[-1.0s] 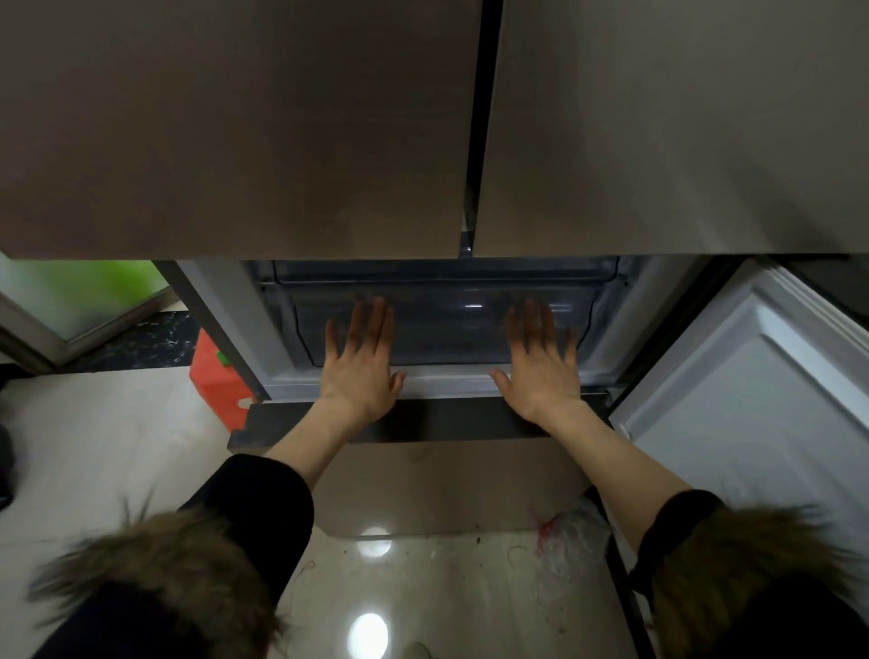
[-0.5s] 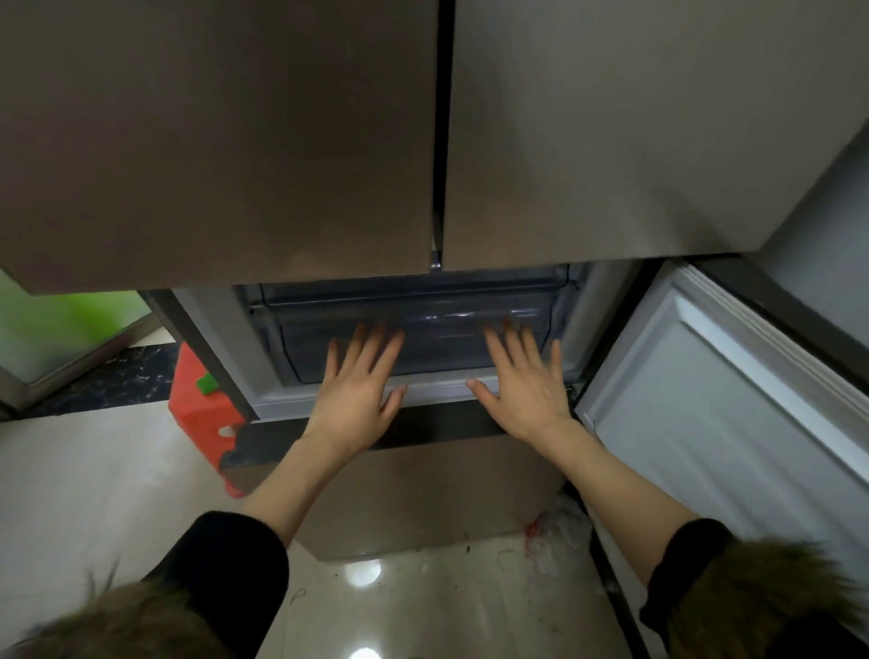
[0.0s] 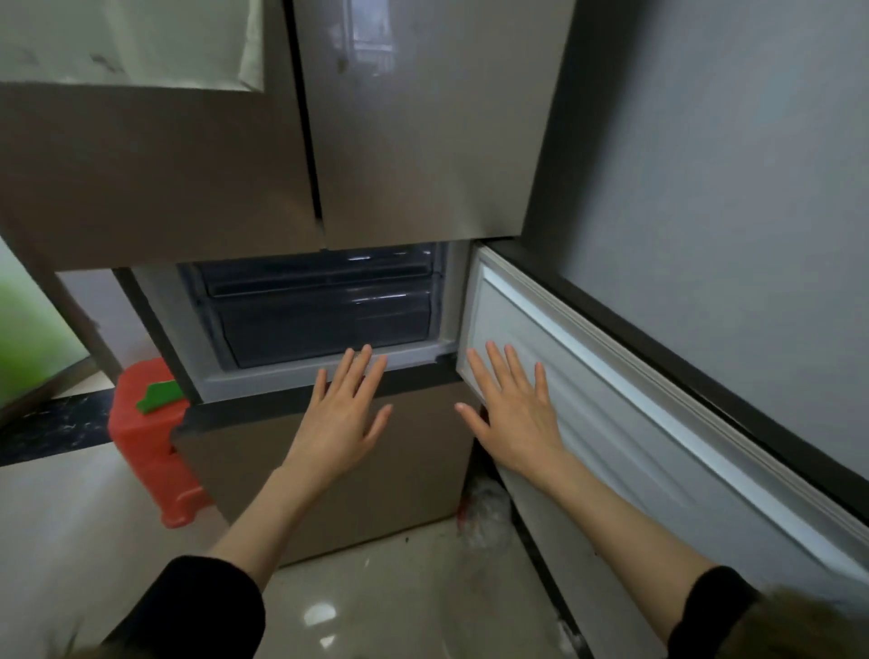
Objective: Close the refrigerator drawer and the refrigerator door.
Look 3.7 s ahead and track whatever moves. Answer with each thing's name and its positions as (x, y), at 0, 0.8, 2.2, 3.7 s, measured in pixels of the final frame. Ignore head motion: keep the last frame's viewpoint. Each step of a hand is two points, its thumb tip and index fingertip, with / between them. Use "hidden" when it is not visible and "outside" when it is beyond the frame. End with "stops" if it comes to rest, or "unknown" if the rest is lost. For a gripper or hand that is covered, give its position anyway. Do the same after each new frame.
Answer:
refrigerator compartment door with white lining: (638, 414) (631, 457) (400, 492) (294, 309)
left hand: (391, 402)/(381, 347) (716, 610)/(728, 517) outside/(290, 552) (64, 311)/(48, 222)
right hand: (457, 397)/(471, 340) outside (379, 574)/(337, 487) (238, 287)/(160, 229)

